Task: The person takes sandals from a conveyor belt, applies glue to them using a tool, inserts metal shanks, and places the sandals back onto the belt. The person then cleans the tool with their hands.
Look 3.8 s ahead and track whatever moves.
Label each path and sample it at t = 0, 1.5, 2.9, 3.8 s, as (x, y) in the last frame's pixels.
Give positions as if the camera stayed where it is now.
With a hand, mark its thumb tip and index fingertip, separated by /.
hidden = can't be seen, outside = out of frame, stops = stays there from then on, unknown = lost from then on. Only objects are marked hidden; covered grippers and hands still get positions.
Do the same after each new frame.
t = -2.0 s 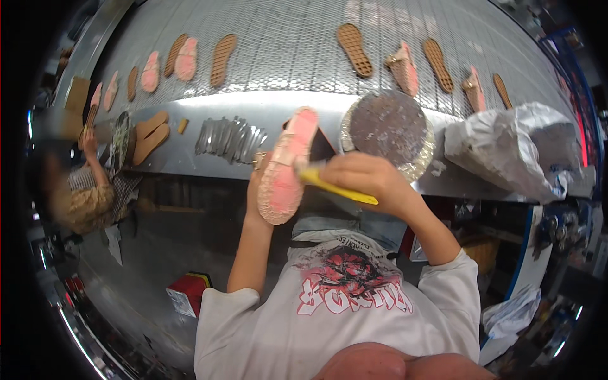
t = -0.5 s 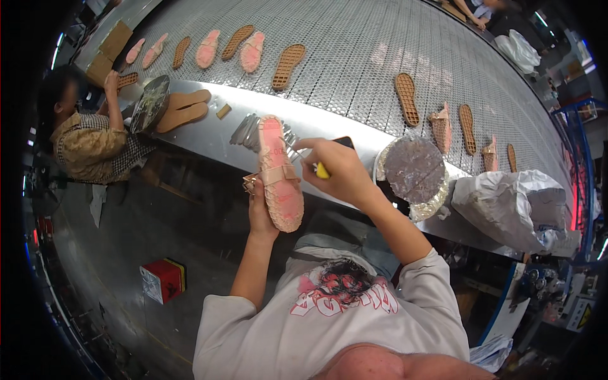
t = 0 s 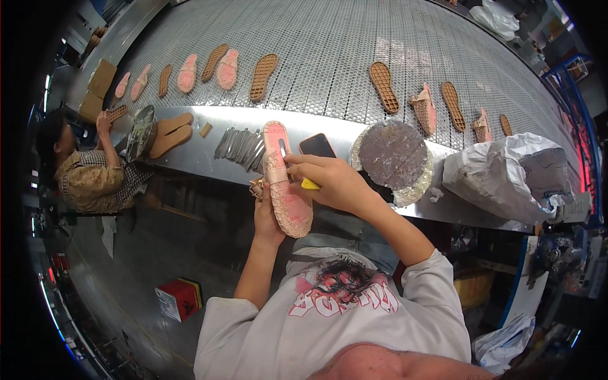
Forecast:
yellow glue brush: (310, 183) (402, 253) (367, 220) (410, 209)
pink buckled sandal: (286, 180) (315, 85) (348, 92) (348, 92)
pink buckled sandal: (227, 69) (227, 69) (366, 169) (274, 164)
metal shank strip: (284, 157) (325, 73) (356, 81) (356, 81)
left hand: (263, 183)/(278, 172) (308, 82)/(306, 86) (348, 226)/(342, 183) (263, 154)/(289, 145)
right hand: (297, 189)/(295, 175) (394, 246)/(396, 241) (353, 219)/(359, 180) (428, 197)/(408, 205)

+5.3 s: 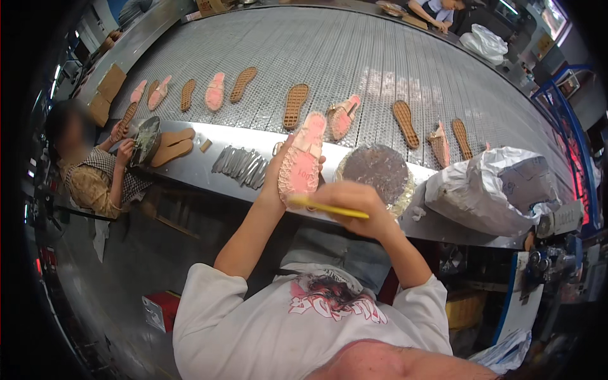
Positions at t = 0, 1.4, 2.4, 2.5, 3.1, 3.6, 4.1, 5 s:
yellow glue brush: (328, 207) (287, 174) (301, 169) (301, 178) (337, 178) (343, 204) (379, 261) (378, 274)
pink buckled sandal: (302, 160) (248, 216) (255, 178) (269, 171) (312, 171) (302, 167) (285, 117) (298, 117)
metal shank strip: hidden (268, 172) (272, 155) (271, 151) (313, 137) (303, 145) (287, 104) (302, 105)
left hand: (293, 137)/(318, 144) (231, 203)/(254, 199) (231, 175)/(256, 165) (243, 170)/(267, 160) (286, 165)/(310, 159) (283, 172)/(294, 162) (277, 112)/(284, 111) (168, 351)/outside
right hand: (329, 207)/(321, 195) (289, 173)/(280, 169) (281, 169)/(289, 164) (285, 172)/(291, 166) (321, 181)/(322, 165) (338, 199)/(330, 184) (372, 264)/(375, 259) (373, 278)/(375, 282)

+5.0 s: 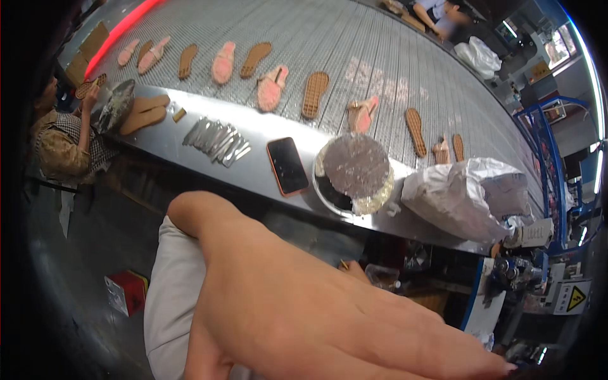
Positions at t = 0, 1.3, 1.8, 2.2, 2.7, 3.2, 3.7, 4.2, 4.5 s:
left hand: outside outside/(519, 299) outside outside/(455, 356) (439, 362)/(455, 339) (204, 307)/(391, 262) (343, 297)/(441, 204) (386, 288)/(460, 222) (306, 210)/(427, 232)

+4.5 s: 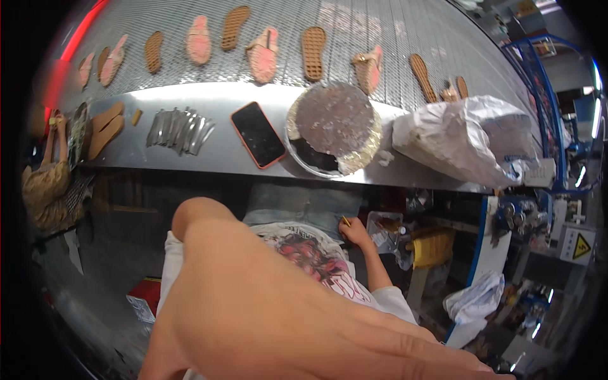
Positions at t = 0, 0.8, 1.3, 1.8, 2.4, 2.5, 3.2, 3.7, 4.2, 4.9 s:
yellow glue brush: (346, 221) (352, 220) (347, 218) (337, 215) (329, 211) (322, 184) (327, 183) (352, 195) (338, 166) (326, 150)
pink buckled sandal: (199, 40) (199, 40) (199, 40) (203, 37) (214, 44) (266, 83) (443, 200) (259, 153) (227, 140) (226, 145)
left hand: (199, 378)/(423, 301) (109, 177)/(196, 236) (238, 141)/(236, 157) (197, 35)/(199, 35) (182, 47)/(183, 54) (207, 85)/(204, 92) (329, 204)/(323, 132) (208, 123)/(234, 108) (190, 135)/(218, 126) (190, 141)/(220, 133)
right hand: (341, 227)/(342, 232) (345, 224)/(347, 230) (341, 223)/(344, 230) (336, 221)/(336, 224) (317, 215)/(318, 196) (300, 196)/(321, 156) (305, 201)/(315, 152) (363, 171)/(334, 173) (340, 168)/(340, 160) (325, 150)/(323, 153)

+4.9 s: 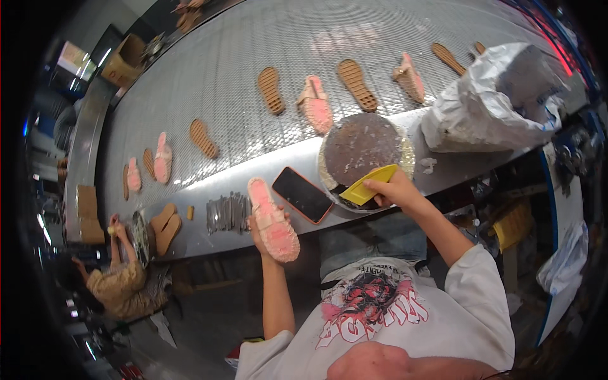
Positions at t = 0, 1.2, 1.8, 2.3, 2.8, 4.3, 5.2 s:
yellow glue brush: (368, 185) (345, 225) (293, 206) (254, 197) (246, 195) (403, 244) hidden
pink buckled sandal: (273, 219) (308, 216) (259, 256) (249, 271) (232, 259) (249, 169) (269, 134)
metal shank strip: hidden hidden hidden (258, 209) (226, 216) (242, 147) (247, 117)
left hand: (247, 217)/(272, 201) (274, 200)/(297, 197) (242, 249)/(269, 232) (240, 270)/(258, 252) (224, 265)/(243, 240) (242, 157)/(253, 149) (287, 172)/(297, 181)
right hand: (366, 186)/(366, 188) (350, 232)/(341, 223) (281, 213)/(270, 209) (259, 191)/(258, 189) (244, 210)/(242, 202) (388, 240)/(384, 239) (432, 178)/(423, 185)

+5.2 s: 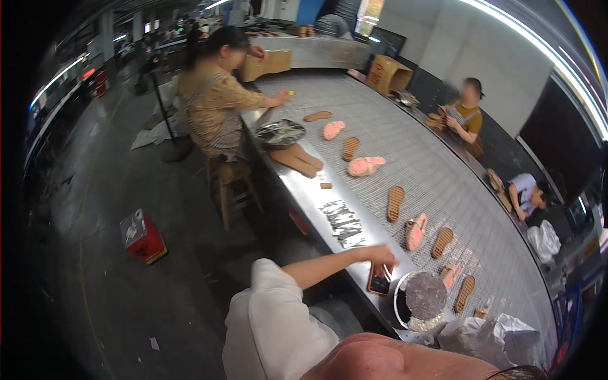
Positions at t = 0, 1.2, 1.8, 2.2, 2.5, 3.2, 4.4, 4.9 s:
left hand: (394, 262)/(385, 271) (364, 266)/(362, 272) (359, 272)/(359, 270) (355, 273)/(356, 269) (354, 274)/(355, 271) (352, 278)/(354, 273) (355, 283)/(357, 278) (354, 285)/(357, 279)
right hand: (407, 357)/(397, 355) (429, 339)/(418, 348) (427, 345)/(413, 351) (425, 346)/(412, 351) (425, 346)/(411, 351) (422, 348)/(410, 353) (416, 344)/(411, 349) (416, 346)/(409, 351)

